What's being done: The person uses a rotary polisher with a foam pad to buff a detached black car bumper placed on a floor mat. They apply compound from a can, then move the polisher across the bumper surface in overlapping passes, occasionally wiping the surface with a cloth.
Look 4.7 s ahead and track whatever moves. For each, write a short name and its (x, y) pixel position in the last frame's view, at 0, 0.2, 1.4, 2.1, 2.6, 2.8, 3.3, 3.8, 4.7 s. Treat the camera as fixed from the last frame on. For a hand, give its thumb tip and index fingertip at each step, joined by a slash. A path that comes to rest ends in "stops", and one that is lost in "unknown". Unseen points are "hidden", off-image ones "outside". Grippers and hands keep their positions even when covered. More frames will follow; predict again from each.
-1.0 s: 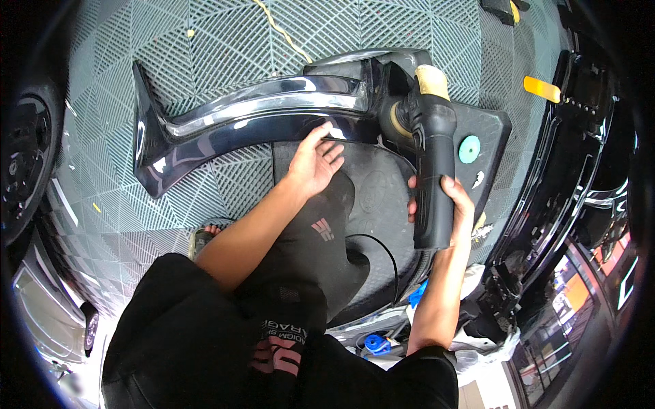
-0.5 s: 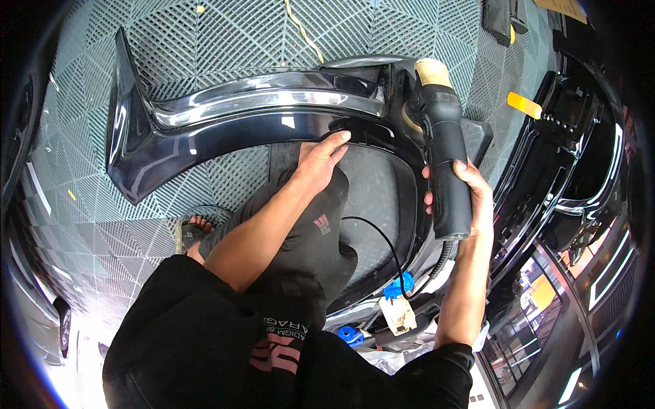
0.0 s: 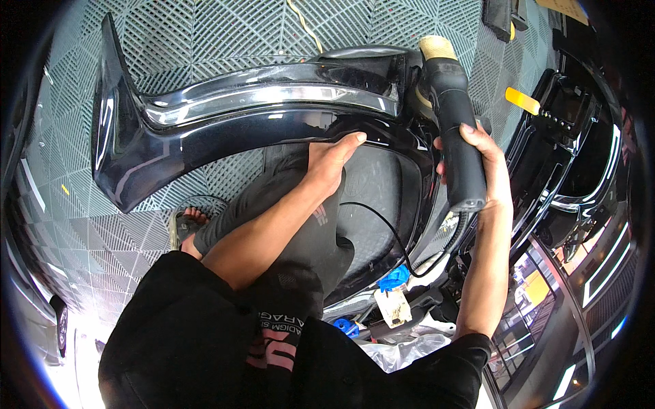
black car bumper with chrome trim: (319, 108) (324, 110) (334, 113) (322, 127) (314, 127) (315, 127) (314, 125) (319, 126) (330, 132)
black rotary polisher: (453, 121) (464, 134) (476, 146) (486, 132) (490, 133) (493, 131) (500, 144) (501, 142) (518, 148)
left hand: (362, 135)/(356, 126) (366, 141)/(362, 134) (386, 148)/(378, 137) (421, 165)/(415, 158) (428, 165)/(423, 157) (433, 169)/(427, 162) (435, 165)/(426, 164) (440, 172)/(434, 172) (452, 179)/(453, 173)
right hand: (465, 125)/(451, 119) (480, 144)/(463, 136) (490, 189)/(473, 158) (490, 184)/(494, 131) (499, 179)/(509, 125) (504, 185)/(507, 128) (513, 196)/(512, 138) (514, 195)/(515, 134) (526, 206)/(531, 142)

